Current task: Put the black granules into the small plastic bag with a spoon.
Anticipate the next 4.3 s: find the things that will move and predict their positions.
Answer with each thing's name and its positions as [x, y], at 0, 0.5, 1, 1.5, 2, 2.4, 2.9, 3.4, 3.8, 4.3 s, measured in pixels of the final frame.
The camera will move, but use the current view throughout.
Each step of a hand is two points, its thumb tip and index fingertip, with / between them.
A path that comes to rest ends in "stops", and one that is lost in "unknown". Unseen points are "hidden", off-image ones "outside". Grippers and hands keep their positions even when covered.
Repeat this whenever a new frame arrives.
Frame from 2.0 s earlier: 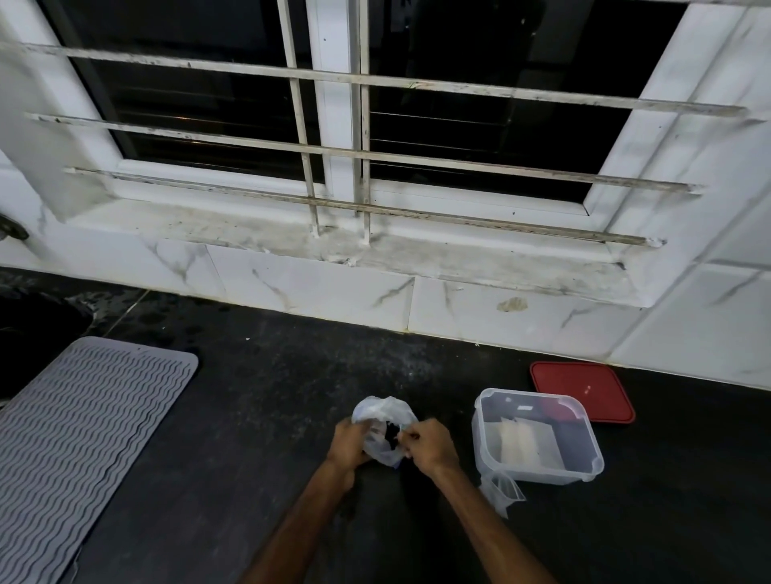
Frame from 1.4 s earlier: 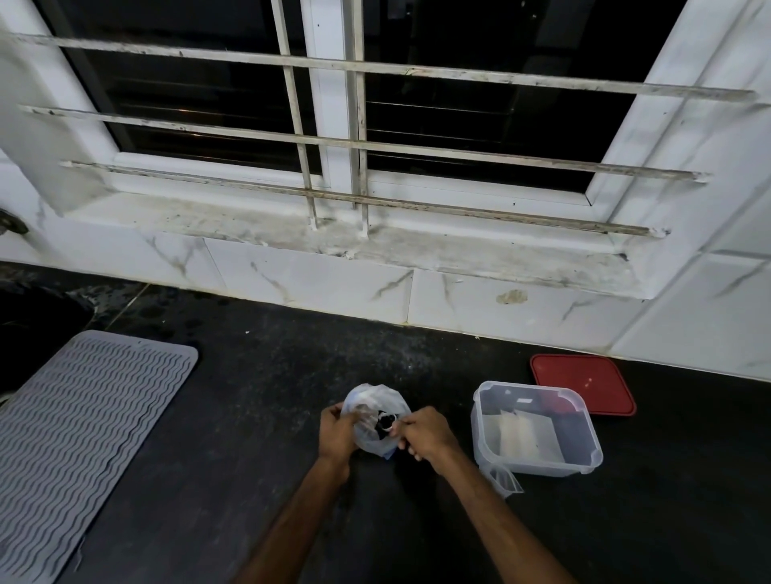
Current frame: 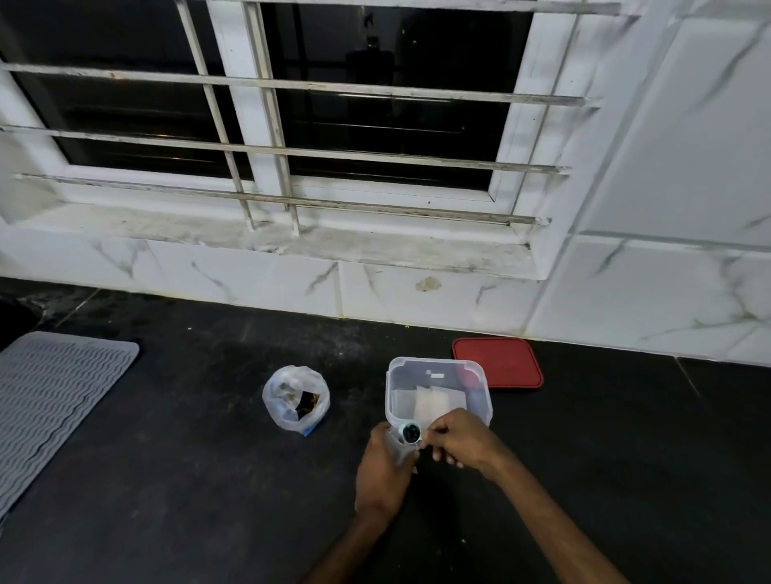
light blue plastic spoon: [417, 434] [407, 444] [416, 418] [317, 404] [302, 398] [299, 402] [308, 403] [316, 404] [316, 404] [414, 425]
left hand: [425, 443]/[401, 429] [418, 454]/[403, 431] [420, 460]/[390, 422] [282, 403]/[255, 398] [287, 391]/[291, 406] [287, 387]/[288, 398] [282, 389]/[279, 398] [287, 389]/[281, 392] [274, 392]/[253, 373] [422, 464]/[390, 423]
right hand: [425, 434]/[424, 451] [407, 444]/[404, 433] [424, 418]/[421, 423] [325, 407]/[321, 412] [311, 403]/[304, 417] [309, 407]/[301, 418] [318, 400]/[321, 398] [318, 410]/[317, 418] [322, 407]/[318, 413] [423, 428]/[419, 437]

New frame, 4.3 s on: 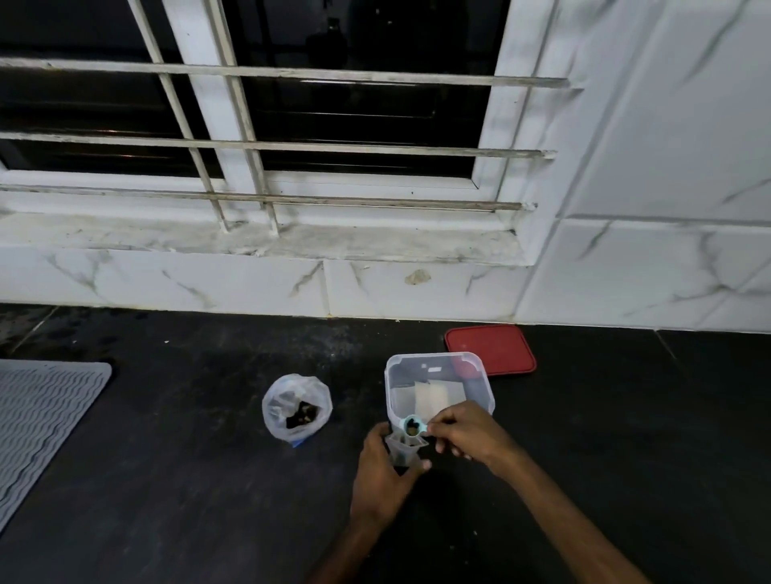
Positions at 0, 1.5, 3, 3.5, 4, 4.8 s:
light blue plastic spoon: [420, 426] [303, 411] [306, 389] [413, 425] [402, 441] [538, 424]
left hand: [431, 465]/[393, 425] [295, 427]/[264, 437] [273, 414]/[248, 395] [382, 443]/[395, 437] [370, 452]/[385, 448] [393, 444]/[398, 429]
right hand: [430, 428]/[427, 438] [313, 407]/[313, 405] [332, 396]/[326, 399] [427, 428]/[422, 435] [404, 446]/[395, 430] [541, 436]/[541, 433]

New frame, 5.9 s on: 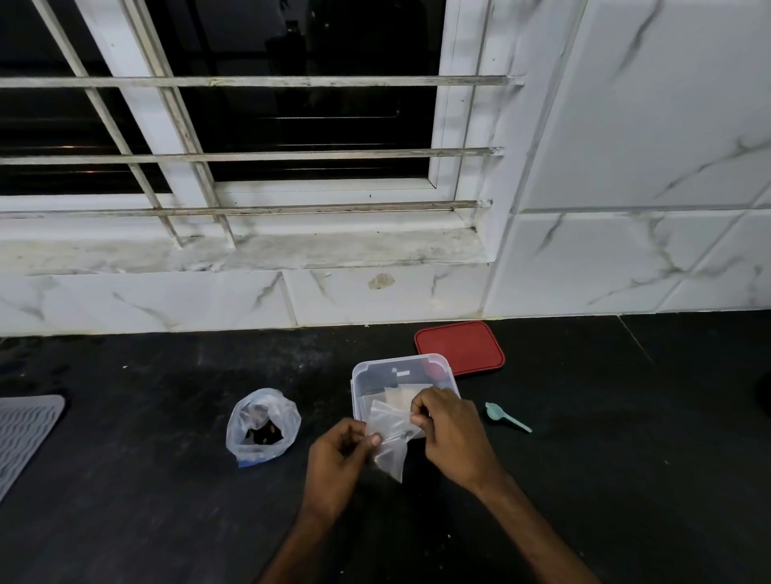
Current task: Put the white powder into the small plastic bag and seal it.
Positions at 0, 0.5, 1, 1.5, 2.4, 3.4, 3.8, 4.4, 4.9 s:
small clear zip bag: [392, 438] [391, 443] [383, 431] [388, 435] [390, 432] [382, 455] stops
small clear zip bag: hidden hidden hidden hidden hidden hidden [406, 405] [387, 406] [376, 411]
left hand: [379, 441]/[377, 442] [382, 443]/[381, 439] [371, 418]/[373, 418] [373, 416]/[378, 415] [367, 420]/[371, 418] [357, 421]/[356, 408] [349, 415]/[351, 405] [375, 388]/[374, 405] [363, 395]/[356, 414]
right hand: [417, 419]/[414, 420] [398, 413]/[394, 415] [392, 410]/[390, 410] [380, 414]/[380, 415] [399, 413]/[405, 416] [415, 410]/[413, 399] [409, 394]/[411, 387] [385, 388]/[387, 388] [389, 392]/[381, 376]

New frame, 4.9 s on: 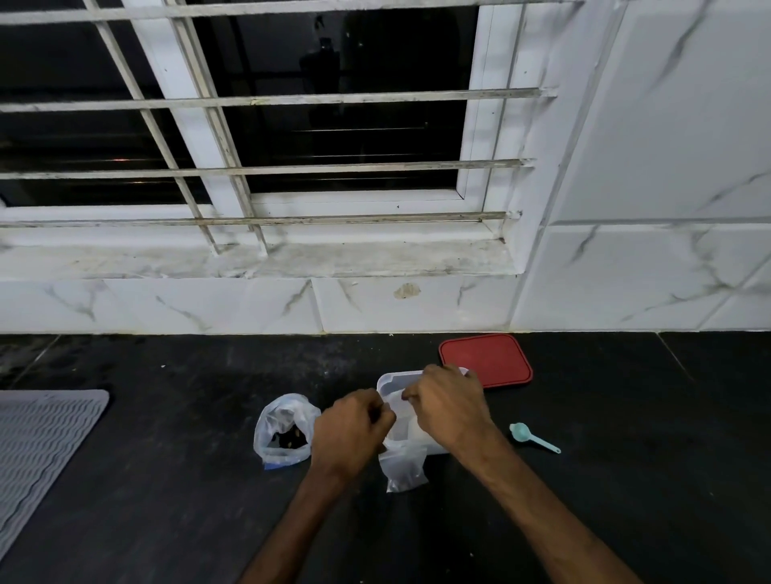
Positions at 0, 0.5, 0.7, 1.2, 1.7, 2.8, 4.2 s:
light blue plastic spoon: [530, 437] [530, 437] [530, 437] [530, 437] [530, 434] [296, 449] [284, 437]
small clear zip bag: [400, 421] [396, 428] [376, 435] [381, 478] [400, 484] stops
left hand: [387, 404]/[380, 424] [390, 406]/[381, 419] [397, 456]/[366, 391] [400, 486]/[378, 453] [420, 484]/[378, 456] [267, 436]/[234, 432] [282, 448]/[272, 449]
right hand: [414, 403]/[405, 387] [394, 407]/[398, 405] [398, 430]/[393, 434] [407, 428]/[407, 431] [527, 446]/[535, 430] [298, 451]/[304, 442] [296, 439]/[292, 453]

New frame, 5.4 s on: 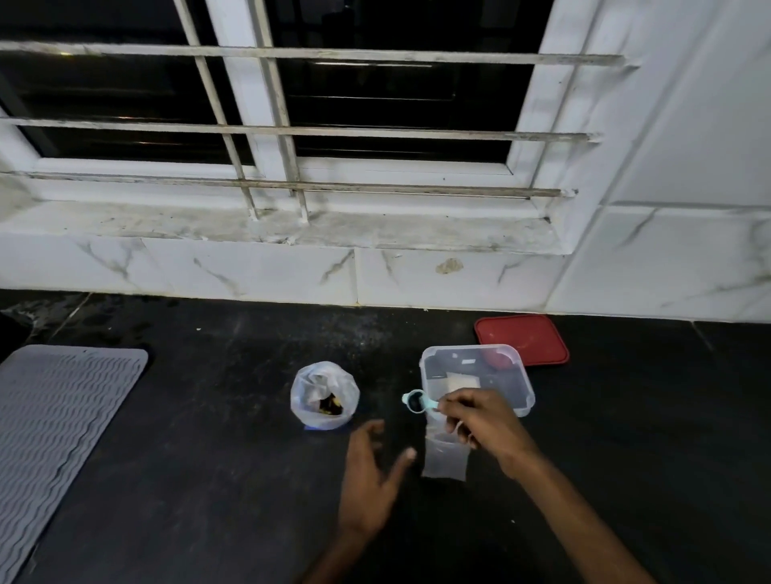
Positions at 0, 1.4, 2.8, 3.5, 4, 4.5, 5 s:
light blue plastic spoon: [424, 402] [480, 421] [347, 392] [351, 389] [471, 421] [460, 436] [468, 429]
white plastic bag of black granules: [324, 395] [324, 395] [343, 389] stops
small clear zip bag: [446, 458] [453, 456] [458, 445] [458, 445] [451, 455] [455, 461] [456, 454]
left hand: [412, 453]/[384, 422] [460, 469]/[430, 426] [329, 397]/[328, 397] [317, 399]/[298, 388] [446, 462]/[436, 434] [434, 454]/[442, 426] [433, 446]/[439, 421]
right hand: [442, 405]/[436, 411] [490, 426]/[484, 422] [359, 400]/[353, 411] [360, 389]/[356, 400] [483, 418]/[478, 426] [460, 428]/[456, 428] [479, 428]/[465, 419]

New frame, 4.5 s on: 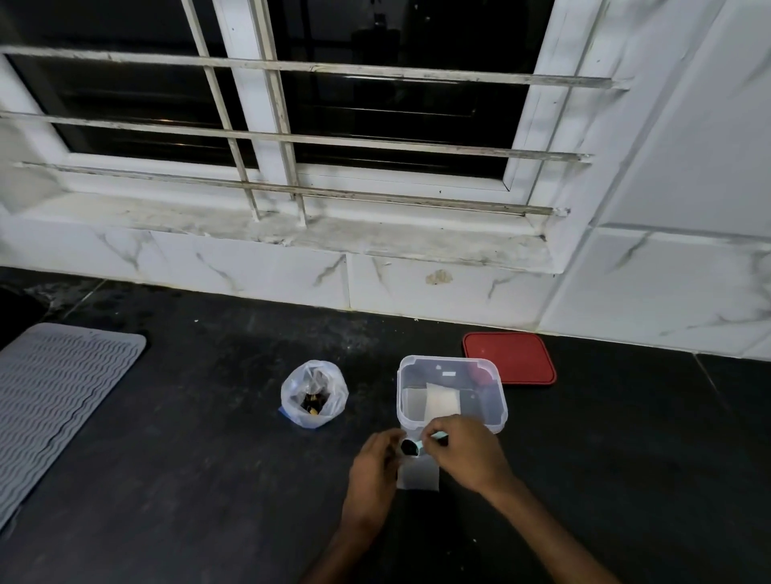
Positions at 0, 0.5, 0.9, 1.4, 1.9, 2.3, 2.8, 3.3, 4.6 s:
light blue plastic spoon: [420, 444] [430, 438] [440, 424] [322, 398] [321, 402] [324, 404] [331, 396] [435, 424] [540, 429]
small clear zip bag: [418, 471] [418, 463] [419, 458] [419, 458] [419, 458] [419, 458] [419, 458] [419, 458] [425, 452]
left hand: [396, 461]/[407, 434] [395, 452]/[405, 428] [373, 437]/[377, 416] [304, 409]/[287, 421] [306, 409]/[305, 409] [309, 416]/[311, 413] [297, 415]/[285, 407] [394, 462]/[395, 443] [400, 437]/[404, 433]
right hand: [421, 436]/[418, 436] [440, 439]/[428, 428] [450, 431]/[443, 425] [323, 395]/[324, 391] [330, 404]/[322, 420] [331, 409]/[321, 417] [343, 398]/[336, 403] [449, 424]/[442, 428] [546, 443]/[544, 441]

